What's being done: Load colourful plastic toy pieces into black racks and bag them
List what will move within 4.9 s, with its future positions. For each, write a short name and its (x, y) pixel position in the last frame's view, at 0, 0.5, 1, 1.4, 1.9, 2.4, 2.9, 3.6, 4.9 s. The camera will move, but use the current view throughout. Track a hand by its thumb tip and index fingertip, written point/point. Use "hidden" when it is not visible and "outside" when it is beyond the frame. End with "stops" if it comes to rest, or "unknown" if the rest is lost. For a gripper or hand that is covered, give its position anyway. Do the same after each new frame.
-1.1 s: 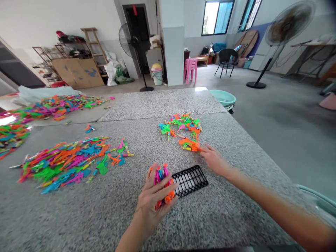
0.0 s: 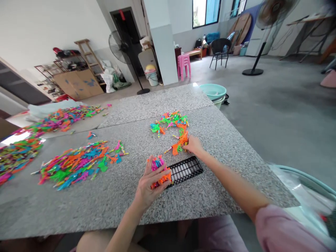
orange toy gun: (184, 139) (186, 158) (168, 161) (167, 164) (168, 168) (168, 168) hidden hidden hidden
orange and green toy gun: (176, 148) (176, 148) (176, 148) (176, 148) (181, 152) (187, 157) (178, 170) (170, 169) hidden
green and orange toy gun: (182, 131) (182, 131) (182, 131) (182, 131) (182, 131) (182, 131) (182, 131) (182, 131) (172, 161)
right hand: (183, 146)/(186, 142) (181, 166)/(179, 162) (169, 164)/(166, 163) (169, 166)/(166, 164) (169, 147)/(167, 146) (200, 159)/(196, 159) (176, 182)/(177, 180) (187, 149)/(185, 148) (173, 164)/(170, 161)

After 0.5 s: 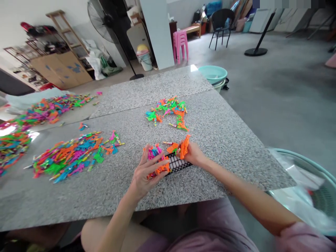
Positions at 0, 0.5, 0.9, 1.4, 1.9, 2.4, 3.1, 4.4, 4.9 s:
orange toy gun: (184, 147) (165, 151) (165, 154) (166, 158) (166, 158) hidden hidden hidden hidden
orange and green toy gun: (173, 148) (173, 148) (173, 148) (179, 147) (186, 146) (177, 159) (167, 158) hidden hidden
green and orange toy gun: (181, 123) (181, 123) (181, 123) (181, 123) (181, 123) (181, 123) (181, 123) (170, 150) (179, 139)
right hand: (179, 155)/(177, 151) (166, 153)/(163, 153) (166, 156)/(163, 153) (166, 136)/(163, 135) (198, 146)/(194, 147) (175, 171)/(175, 169) (185, 137)/(183, 136) (171, 153)/(167, 150) (170, 150)/(171, 148)

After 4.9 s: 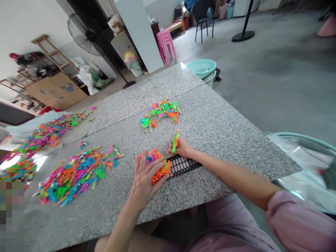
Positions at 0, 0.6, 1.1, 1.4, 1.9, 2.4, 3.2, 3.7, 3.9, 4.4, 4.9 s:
green and orange toy gun: (175, 142) (169, 152) (162, 156) (163, 160) hidden hidden hidden hidden hidden hidden hidden
orange and green toy gun: (174, 116) (174, 116) (174, 116) (174, 116) (168, 117) (184, 162) (175, 169) (164, 163) hidden hidden hidden
blue and orange toy gun: hidden hidden hidden hidden hidden hidden (168, 113) (168, 113) (165, 113) (187, 121) (190, 127)
left hand: (165, 174)/(166, 163) (164, 175)/(166, 165) (165, 175)/(169, 164) (165, 176)/(168, 164) (167, 178)/(170, 164) (170, 176)/(172, 165) (171, 176)/(171, 165) (169, 177)/(171, 164) (170, 180)/(170, 163) (169, 175)/(172, 163) (169, 176)/(172, 163)
right hand: (168, 154)/(169, 152) (169, 157)/(168, 157) (166, 156)/(163, 155) (177, 134)/(175, 135) (172, 115)/(169, 117) (178, 174)/(178, 172) (178, 174)/(176, 170) (178, 144)/(176, 140) (173, 114)/(169, 112) (198, 116)/(190, 116) (196, 127)/(198, 127)

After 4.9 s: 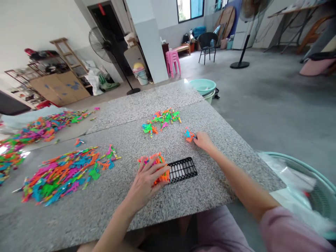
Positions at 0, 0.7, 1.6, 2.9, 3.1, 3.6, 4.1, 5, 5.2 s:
blue and orange toy gun: (189, 136) (170, 159) (167, 160) hidden hidden hidden hidden hidden hidden
green and pink toy gun: (176, 116) (176, 116) hidden (170, 170) (168, 170) hidden hidden hidden hidden
green toy gun: hidden hidden (172, 116) (172, 116) (168, 117) (176, 134) (177, 144) (174, 135) (180, 138)
right hand: (195, 137)/(197, 137) (169, 163)/(166, 159) unknown

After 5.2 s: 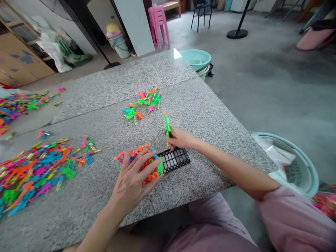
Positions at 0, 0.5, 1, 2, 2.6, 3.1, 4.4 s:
green toy gun: (168, 128) (159, 146) (158, 154) (157, 164) hidden hidden hidden
green toy gun: (131, 113) (131, 113) (131, 113) (138, 118) (174, 160) (163, 166) (160, 167)
green and pink toy gun: hidden (152, 104) (152, 104) (152, 104) (152, 104) (152, 104) (174, 126)
left hand: (155, 173)/(160, 162) (155, 174)/(160, 163) (155, 174)/(159, 163) (158, 180)/(160, 168) (160, 177)/(161, 166) stops
right hand: (167, 139)/(164, 135) (161, 155)/(158, 150) (161, 158)/(155, 152) (143, 121)/(143, 120) (169, 171)/(170, 170) (169, 174)/(164, 173) (169, 136)/(166, 135)

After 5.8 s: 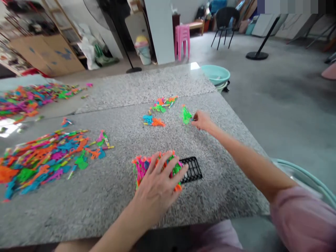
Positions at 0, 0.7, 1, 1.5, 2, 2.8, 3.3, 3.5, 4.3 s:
green toy gun: (186, 115) (192, 173) (187, 172) (180, 174) stops
orange toy gun: (158, 122) (158, 122) (158, 122) (158, 122) (182, 136) (201, 150) (184, 158) (183, 158) (180, 167)
blue toy gun: (148, 120) (148, 120) (148, 120) (148, 120) (148, 120) (148, 120) (148, 120) (148, 120) (150, 130)
left hand: (179, 183)/(187, 170) (179, 183)/(184, 170) (182, 184)/(186, 169) (183, 183)/(184, 173) (181, 183)/(183, 173) (180, 180)/(184, 169) (177, 180)/(184, 170) (179, 179)/(186, 168) (183, 190)/(184, 175)
right hand: (192, 123)/(193, 121) (188, 181)/(188, 183) (186, 182)/(182, 179) (177, 152)/(176, 149) (183, 139)/(180, 140) (193, 154)/(191, 153) (181, 162)/(178, 161) (178, 160)/(176, 161) (156, 134)/(155, 135)

